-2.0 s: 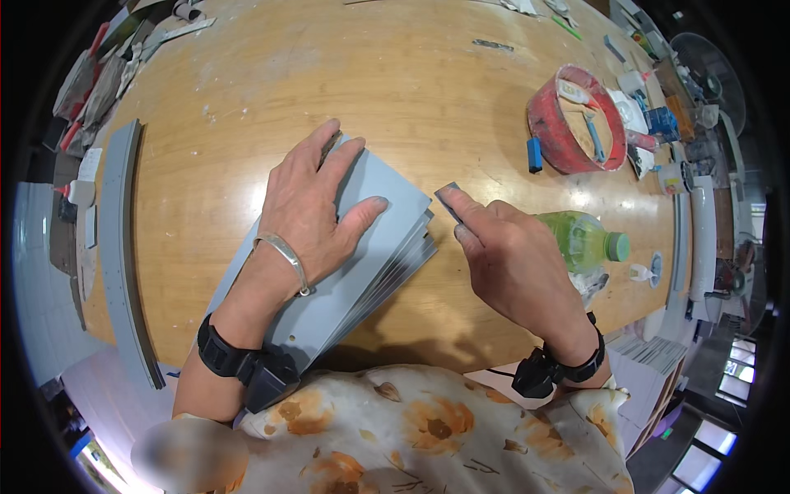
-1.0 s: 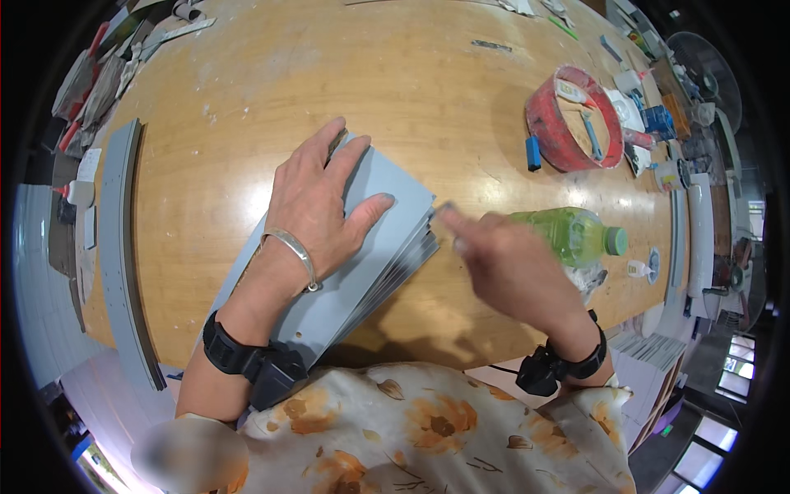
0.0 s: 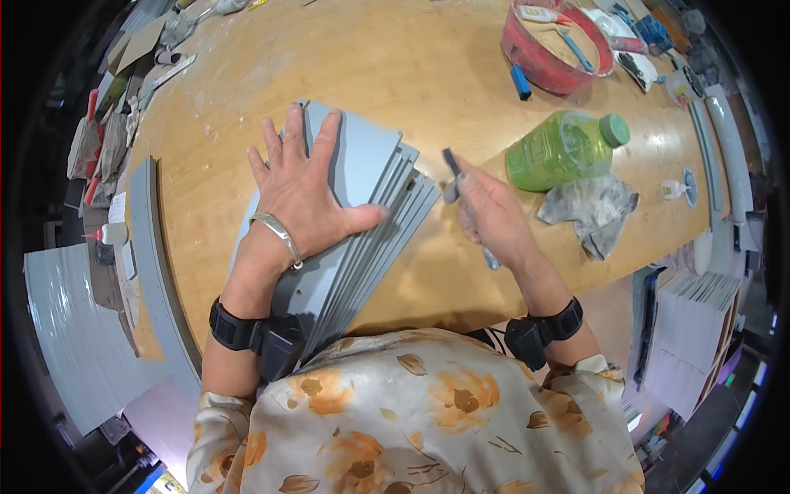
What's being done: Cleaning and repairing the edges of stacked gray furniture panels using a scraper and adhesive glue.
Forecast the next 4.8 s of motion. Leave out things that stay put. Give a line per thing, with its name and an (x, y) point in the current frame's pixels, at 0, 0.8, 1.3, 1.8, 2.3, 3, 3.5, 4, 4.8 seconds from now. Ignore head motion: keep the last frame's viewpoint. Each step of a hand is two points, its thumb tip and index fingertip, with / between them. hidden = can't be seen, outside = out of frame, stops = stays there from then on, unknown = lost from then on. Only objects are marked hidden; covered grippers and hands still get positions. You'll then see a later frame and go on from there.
stack of gray panels: (327, 241) (312, 243) (311, 241) (306, 236) (314, 233) (312, 232) hidden hidden hidden
metal scraper with blue handle: (467, 204) (430, 210) (442, 203) (426, 191) (442, 189) (431, 196) (428, 198) (421, 191) (431, 183)
left hand: (370, 211)/(328, 115) (351, 194)/(325, 113) (354, 194)/(329, 114) (360, 193)/(335, 112) (354, 199)/(331, 115) (353, 198)/(329, 115) unknown
right hand: (461, 175)/(444, 160) (418, 220)/(419, 184) (439, 217)/(441, 185) (436, 211)/(423, 183) (441, 208)/(439, 172) (431, 212)/(430, 176) (428, 226)/(423, 191) (434, 207)/(424, 182) (434, 201)/(429, 165)

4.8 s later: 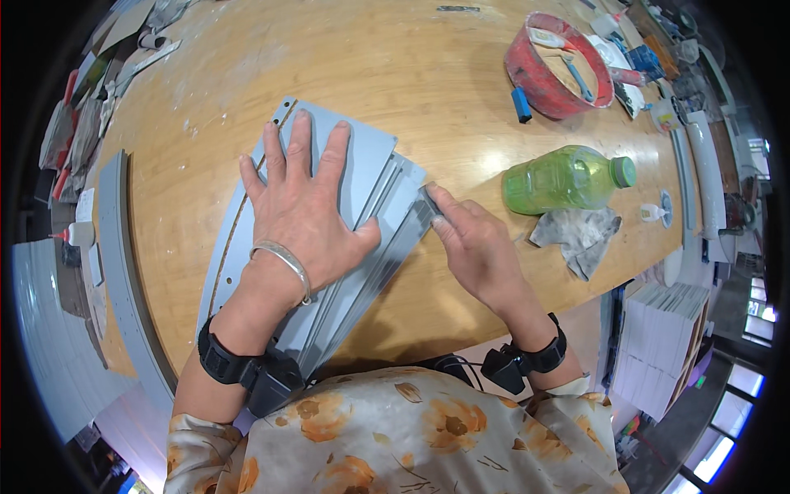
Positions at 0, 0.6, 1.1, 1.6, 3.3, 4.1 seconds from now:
stack of gray panels: hidden hidden hidden (307, 249) (332, 240) hidden
metal scraper with blue handle: (434, 205) (431, 199) (455, 197) (461, 199) (448, 214) (444, 210)
right hand: (437, 224)/(434, 186) (455, 216)/(438, 182) (459, 216)/(452, 187) (454, 217)/(451, 183) (451, 230)/(440, 202) (461, 231)/(444, 203)

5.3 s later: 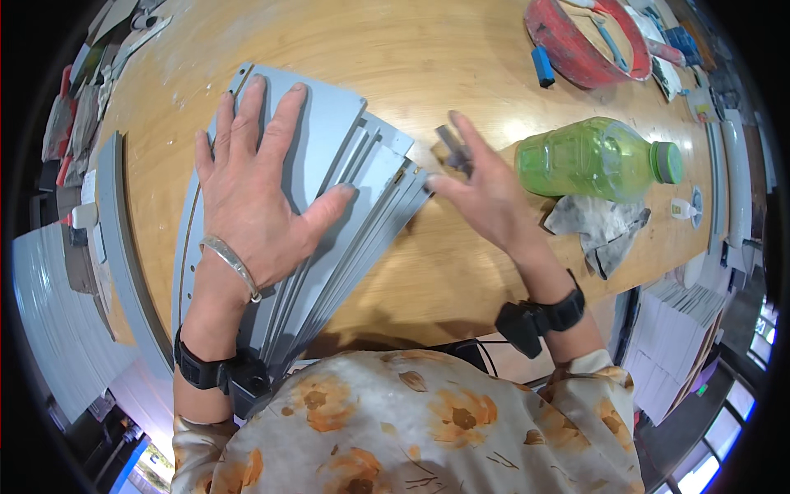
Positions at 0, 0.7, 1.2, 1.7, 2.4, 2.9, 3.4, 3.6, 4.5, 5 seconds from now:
stack of gray panels: (286, 225) (297, 233) (264, 262) (251, 281) (250, 272) (249, 268) (286, 254) (318, 249) (371, 244) (371, 244)
metal scraper with blue handle: (454, 151) (471, 118) (472, 127) (474, 136) (464, 139) (400, 134) (465, 182) (507, 206) (588, 264) (606, 240)
left hand: (326, 191)/(295, 91) (329, 184)/(293, 89) (186, 293)/(151, 255) unknown
right hand: (437, 175)/(450, 126) (455, 111)/(466, 80) (390, 46)/(351, 60) (326, 115)/(304, 108) (467, 156)/(456, 115) (364, 115)/(369, 102) (406, 103)/(411, 116) (469, 112)/(463, 130) (576, 270)/(565, 244) (599, 246)/(594, 228)

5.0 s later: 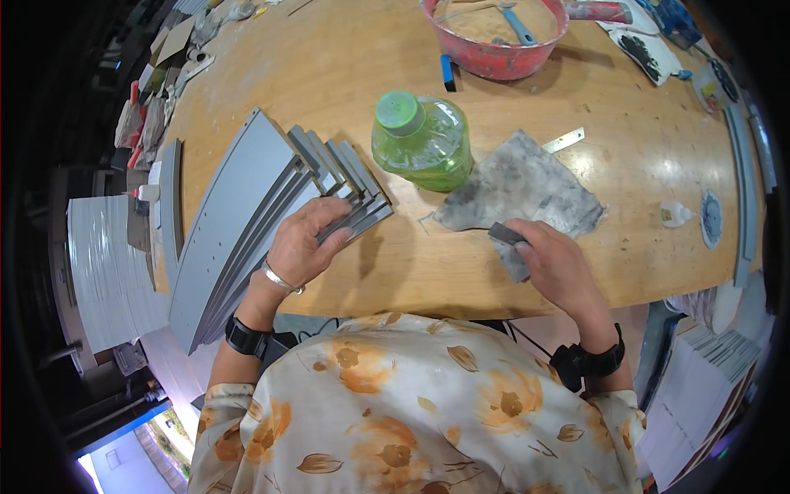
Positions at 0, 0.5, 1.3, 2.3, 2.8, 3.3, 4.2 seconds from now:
metal scraper with blue handle: (512, 237) (511, 232) (512, 222) (520, 240) (585, 183) (622, 218) (564, 244)
green plastic bottle: (421, 141) (421, 141) (421, 141) (421, 141) (433, 141) (562, 96) (562, 102)
stained gray rag: (523, 195) (538, 188) (546, 186) (546, 186) (535, 196) (571, 209) (559, 204)
left hand: (345, 235)/(346, 212) (325, 223)/(335, 204) (332, 211)/(346, 190) (344, 210)/(352, 179) (433, 183)/(404, 107) (553, 141)/(533, 69) (357, 244)/(355, 223)
right hand: (523, 248)/(513, 227) (522, 242)/(514, 220) (523, 234)/(514, 211) (529, 245)/(523, 227) (585, 202)/(583, 169) (620, 235)/(621, 201) (574, 258)/(565, 230)

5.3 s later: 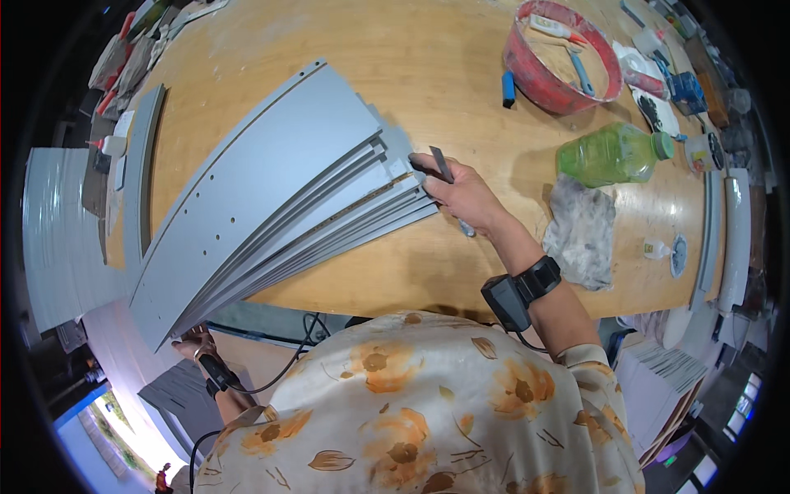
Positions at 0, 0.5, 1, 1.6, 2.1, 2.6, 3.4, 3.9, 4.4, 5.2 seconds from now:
stack of gray panels: (278, 198) (275, 200) (266, 199) (278, 193) (279, 187) (281, 186) (306, 188) (306, 188) (306, 188) (307, 171)
metal scraper with blue handle: (449, 183) (448, 178) (447, 176) (456, 176) (452, 174) (464, 171) (555, 259) (593, 268) stops
small white glue bottle: (655, 249) (655, 249) (655, 249) (655, 249) (655, 249) (655, 249) (655, 249) (655, 249) (606, 263) (495, 178)
left hand: (167, 349)/(175, 326) (166, 335)/(166, 324) (166, 326)/(166, 314) (153, 331)/(159, 322) (150, 331)/(155, 332) (155, 346)/(158, 355) (234, 312)/(240, 320) (317, 210)/(308, 195) (387, 211)/(382, 182) (411, 222)/(405, 191)
right hand: (426, 184)/(409, 162) (426, 183)/(408, 162) (434, 183)/(417, 156) (428, 179)/(415, 157) (428, 177)/(415, 152) (433, 173)/(424, 151) (555, 270)/(555, 247) (628, 248)/(640, 239) (599, 267)/(598, 246) (495, 187)/(494, 167)

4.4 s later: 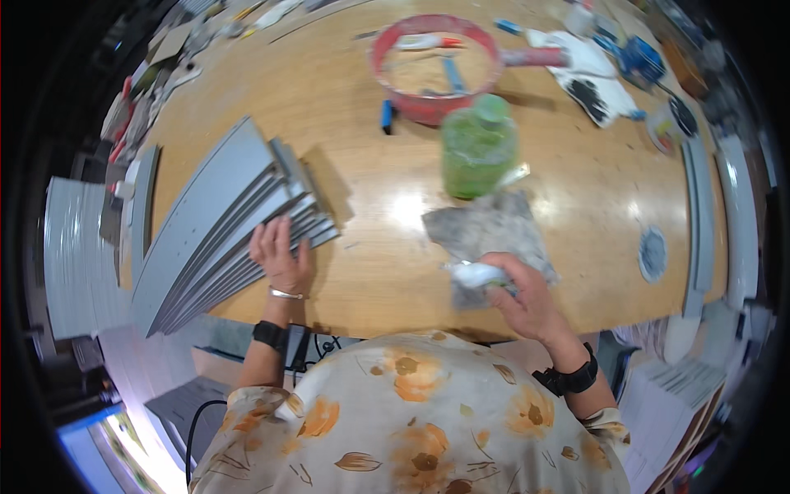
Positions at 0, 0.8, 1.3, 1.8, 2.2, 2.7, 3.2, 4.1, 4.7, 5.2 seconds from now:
small white glue bottle: (481, 274) (338, 202) (337, 200) (337, 201) (335, 200) (334, 202) (334, 201) (339, 201) (342, 202) (491, 234)
left hand: (300, 242)/(283, 219) (312, 250)/(294, 224) (314, 252)/(295, 225) (314, 252)/(295, 225) (314, 251)/(293, 225) (315, 252)/(295, 225) (315, 252)/(295, 225) (315, 252)/(294, 226) (311, 251)/(290, 224) (303, 247)/(285, 220)
right hand: (489, 280)/(484, 257) (355, 212)/(359, 193) stops

